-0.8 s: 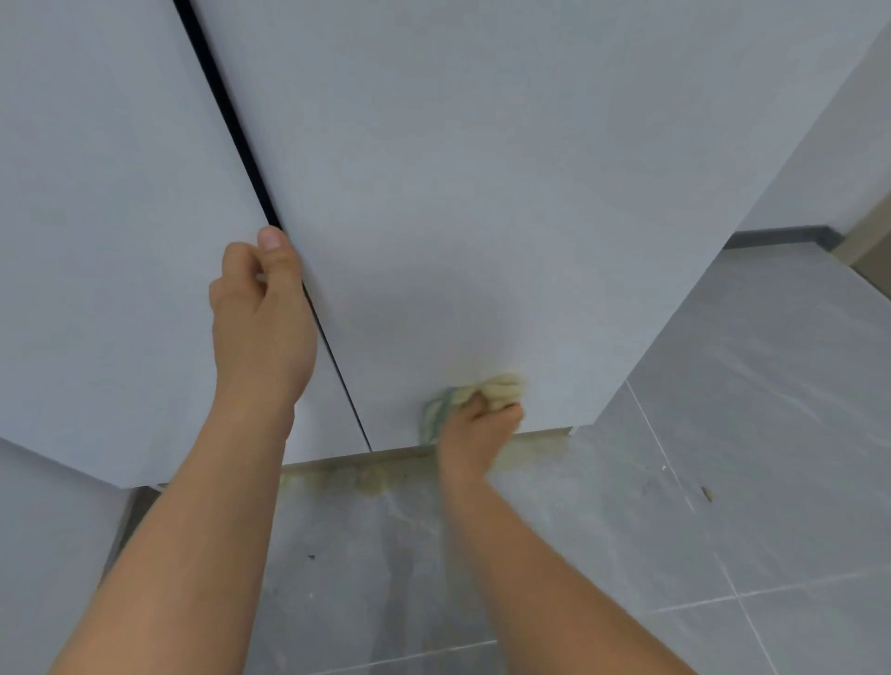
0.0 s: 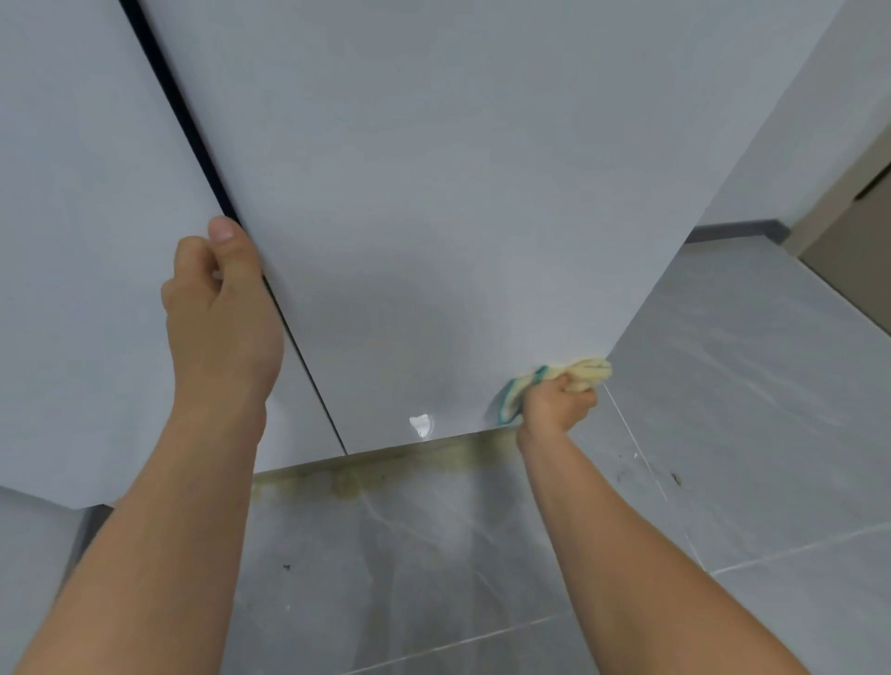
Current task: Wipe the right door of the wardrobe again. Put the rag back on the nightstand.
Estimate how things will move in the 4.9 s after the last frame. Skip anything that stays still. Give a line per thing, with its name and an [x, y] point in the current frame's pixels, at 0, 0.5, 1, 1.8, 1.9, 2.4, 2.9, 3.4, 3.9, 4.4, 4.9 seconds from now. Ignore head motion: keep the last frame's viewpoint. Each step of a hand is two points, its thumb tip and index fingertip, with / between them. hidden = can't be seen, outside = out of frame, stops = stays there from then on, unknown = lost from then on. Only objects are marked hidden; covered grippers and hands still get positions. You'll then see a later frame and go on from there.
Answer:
pale yellow rag with teal trim: [550, 381] [537, 404] [358, 427] [530, 366] [548, 336] [438, 175] [349, 360] [528, 450] [492, 389] hidden hidden
left hand: [213, 217]/[250, 267] [215, 219]/[250, 272] [219, 223]/[250, 275] [214, 213]/[227, 293] [214, 214]/[229, 296] [212, 217]/[252, 286] [219, 217]/[222, 291] [257, 267]/[258, 304] [298, 309]/[344, 313] unknown
right hand: [563, 379]/[574, 387] [542, 403]/[554, 408] [364, 430]/[363, 426] [548, 364]/[560, 366] [562, 330]/[577, 328] [458, 200]/[455, 143] [384, 362]/[335, 350] [557, 469]/[537, 442] [520, 344]/[502, 322] unknown

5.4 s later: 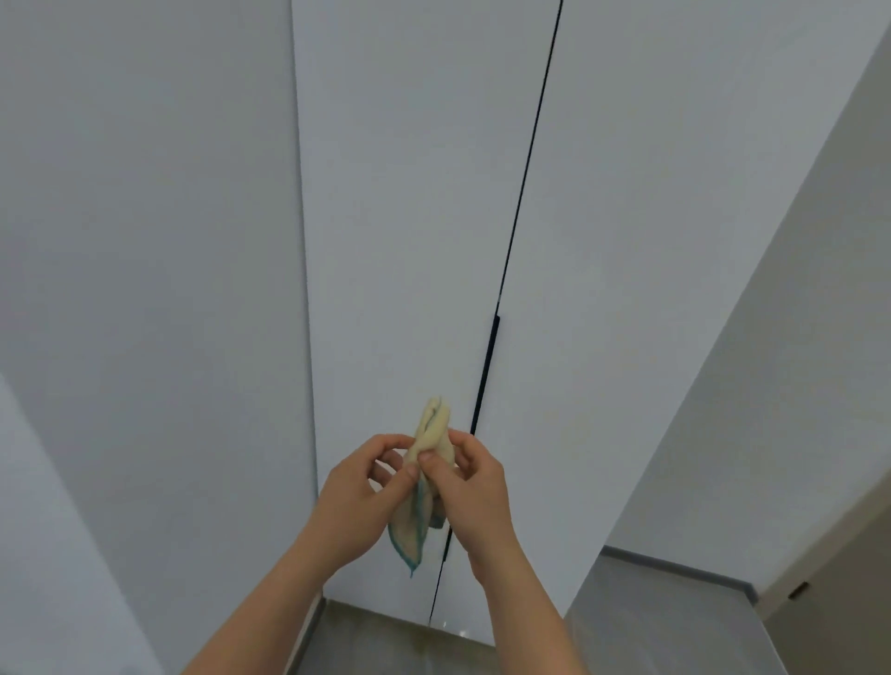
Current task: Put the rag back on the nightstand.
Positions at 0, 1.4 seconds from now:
pale yellow rag with teal trim: [422, 480] outside
left hand: [416, 462]/[418, 443] outside
right hand: [427, 452]/[426, 434] outside

